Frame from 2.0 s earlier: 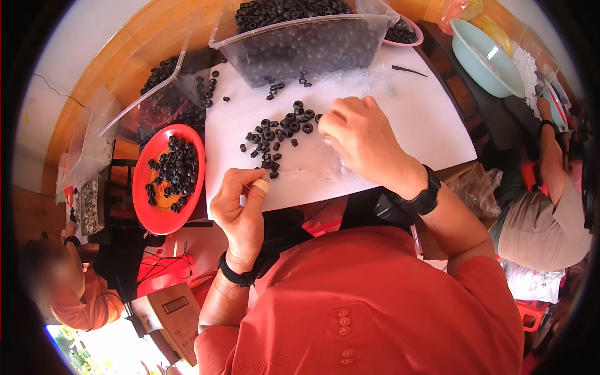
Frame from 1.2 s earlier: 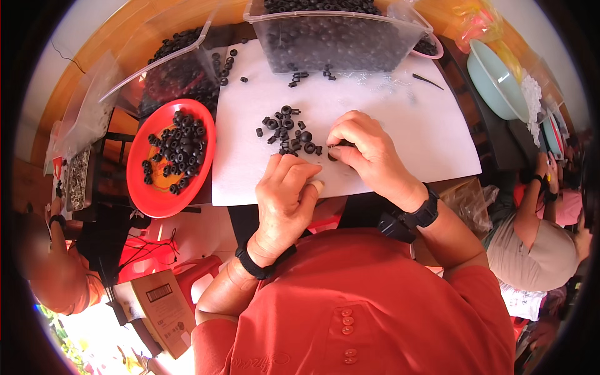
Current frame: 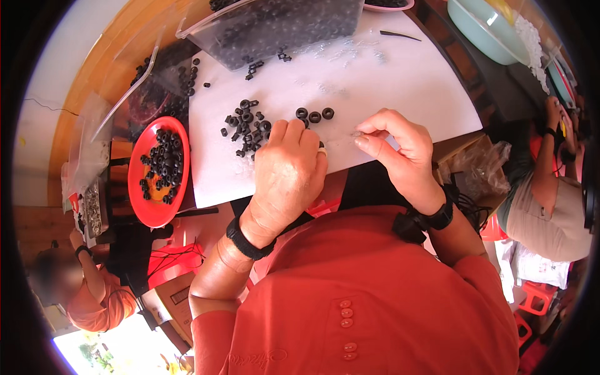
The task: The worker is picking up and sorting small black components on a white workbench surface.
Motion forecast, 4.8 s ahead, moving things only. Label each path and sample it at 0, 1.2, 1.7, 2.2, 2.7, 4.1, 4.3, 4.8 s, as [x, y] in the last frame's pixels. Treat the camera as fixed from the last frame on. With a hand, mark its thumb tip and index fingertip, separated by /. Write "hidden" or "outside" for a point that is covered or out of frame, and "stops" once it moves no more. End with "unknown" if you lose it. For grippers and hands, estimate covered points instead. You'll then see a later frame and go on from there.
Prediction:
black round cap: hidden [281, 156] [271, 168] [275, 166] [258, 136] [268, 160] stops
small black plug: hidden [314, 137] [314, 137] [314, 137] [260, 184] [269, 145] [270, 148] [268, 152]
left hand: [313, 149]/[314, 143] [275, 160]/[277, 145] [269, 171]/[270, 154] [271, 171]/[274, 156] [249, 142]/[253, 126] [266, 166]/[269, 150] stops
right hand: [361, 137]/[364, 131] [313, 145]/[313, 131] [334, 136]/[323, 134] [331, 133]/[323, 131] [266, 188]/[263, 180] [275, 146]/[276, 141] [274, 148]/[275, 144] [271, 152]/[272, 150]

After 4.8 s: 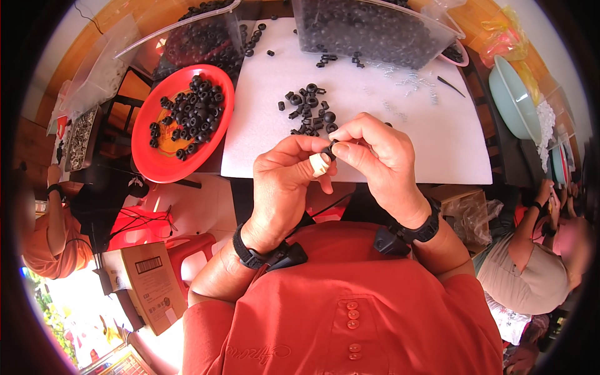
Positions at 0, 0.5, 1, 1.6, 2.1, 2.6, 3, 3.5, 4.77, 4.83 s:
black round cap: [328, 153] [327, 156] [333, 160] [326, 158] [327, 159] [334, 163] [340, 176] hidden hidden hidden
black round cap: [363, 153] [363, 153] [363, 153] [363, 153] [363, 153] [363, 153] [363, 153] [363, 153] [354, 161] [352, 162]
small black plug: [335, 142] [331, 146] [339, 154] [332, 153] hidden hidden hidden hidden hidden hidden
left hand: [324, 155]/[327, 143] [325, 158]/[326, 147] [332, 164]/[331, 154] [325, 157]/[326, 151] [324, 157]/[326, 152] [332, 163]/[336, 163] [335, 165]/[337, 173] [221, 104]/[212, 90] [354, 158]/[356, 148] [352, 158]/[355, 149]
right hand: [339, 144]/[342, 143] [338, 150]/[341, 145] [350, 157]/[354, 155] [343, 156]/[344, 153] [337, 168]/[343, 162] [334, 165]/[351, 166] [329, 178]/[351, 172] [381, 90]/[370, 83] [366, 150]/[374, 150] [363, 152]/[373, 152]

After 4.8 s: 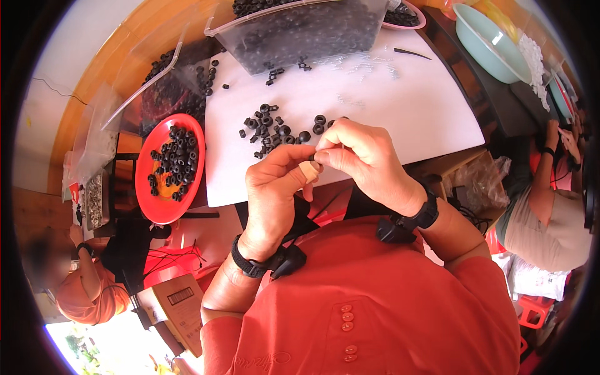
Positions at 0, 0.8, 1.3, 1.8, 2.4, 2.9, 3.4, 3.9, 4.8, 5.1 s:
black round cap: [317, 166] [296, 167] [293, 168] [296, 165] [308, 163] [304, 164] [295, 166] [299, 167] [294, 167] [301, 180]
small black plug: [325, 145] [325, 145] [326, 149] [326, 153] [299, 155] [292, 157] [284, 162] [291, 161] hidden hidden
left hand: [313, 163]/[317, 153] [291, 169]/[296, 157] [286, 173]/[293, 159] [287, 170]/[295, 155] [298, 171]/[302, 158] [296, 169]/[296, 158] [289, 169]/[289, 159] [291, 168]/[291, 161] [286, 164]/[288, 159] [297, 175]/[304, 178]
right hand: [319, 155]/[329, 152] [343, 144]/[339, 142] [342, 149]/[337, 147] [346, 153]/[339, 150] [311, 151]/[316, 148] [302, 154]/[308, 152] [298, 160]/[299, 156] [307, 170]/[307, 164] [298, 176]/[301, 174] [302, 179]/[313, 178]

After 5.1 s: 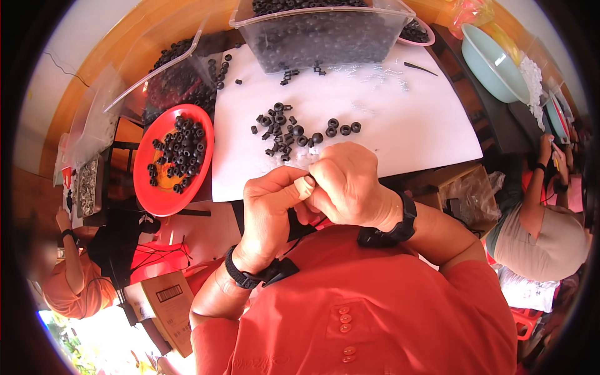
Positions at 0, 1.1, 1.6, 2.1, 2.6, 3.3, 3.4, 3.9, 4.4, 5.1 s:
left hand: [309, 175]/[314, 179] [319, 166]/[318, 155] [362, 155]/[362, 150] [351, 157]/[353, 154] [350, 159]/[350, 152] [355, 162]/[352, 158] [355, 162]/[351, 158] [353, 165]/[349, 159] [357, 169]/[353, 163] [339, 133]/[351, 119]
right hand: [312, 179]/[325, 179] [384, 112]/[386, 109] [380, 154]/[385, 149] [369, 148]/[374, 144] [359, 149]/[373, 153] [361, 154]/[371, 157] [363, 155]/[372, 157] [368, 159]/[375, 159] [364, 162]/[370, 162] [394, 146]/[398, 145]

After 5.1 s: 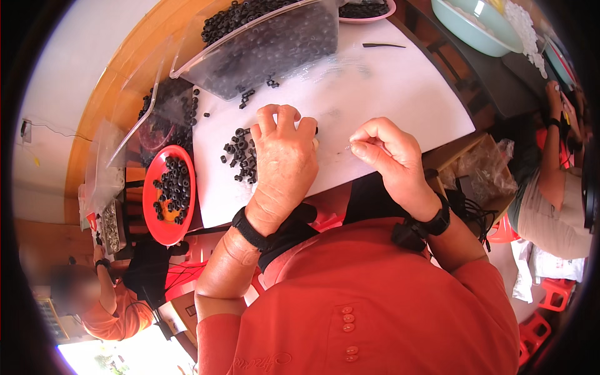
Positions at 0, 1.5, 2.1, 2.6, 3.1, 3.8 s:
black round cap: hidden [248, 204] [248, 196] [264, 180] [268, 184] [274, 186]
small black plug: hidden [277, 153] [272, 162] [268, 173] [264, 175] [273, 175]
left hand: [303, 141]/[311, 125] [237, 208]/[243, 197] [243, 198]/[248, 184] [260, 182]/[267, 170] [269, 184]/[274, 171] [275, 187]/[277, 175]
right hand: [356, 145]/[360, 143] [286, 153]/[287, 151] [285, 159]/[281, 156] [272, 172]/[278, 167] [267, 172]/[271, 172] [276, 171]/[278, 171]

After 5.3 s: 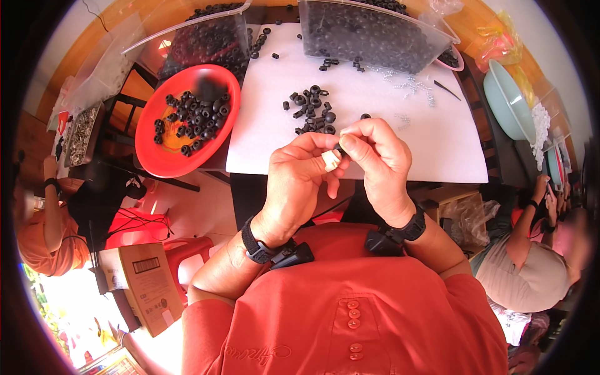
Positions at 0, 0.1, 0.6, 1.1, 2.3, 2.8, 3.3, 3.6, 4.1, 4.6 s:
black round cap: [338, 151] [339, 150] [343, 154] [343, 157] [344, 160] [354, 177] [351, 192] [272, 132] hidden hidden
black round cap: [353, 131] [353, 131] [353, 131] [353, 131] [353, 131] [353, 131] [353, 131] [353, 131] [353, 131] [356, 146]
small black plug: [340, 145] [341, 144] [348, 146] [348, 149] [349, 155] hidden hidden hidden hidden hidden
left hand: [332, 150]/[338, 141] [332, 150]/[338, 142] [337, 152]/[341, 147] [338, 156]/[340, 149] [340, 157]/[343, 153] [349, 171]/[352, 172] [348, 181]/[348, 191] [271, 136]/[276, 139] [326, 141]/[333, 124] [347, 147]/[351, 139]
right hand: [347, 137]/[349, 140] [346, 139]/[348, 142] [357, 149]/[360, 148] [357, 152]/[361, 151] [348, 170]/[360, 167] [352, 176]/[371, 178] [342, 192]/[363, 192] [375, 148]/[376, 134] [402, 132]/[402, 129] [403, 138]/[403, 137]

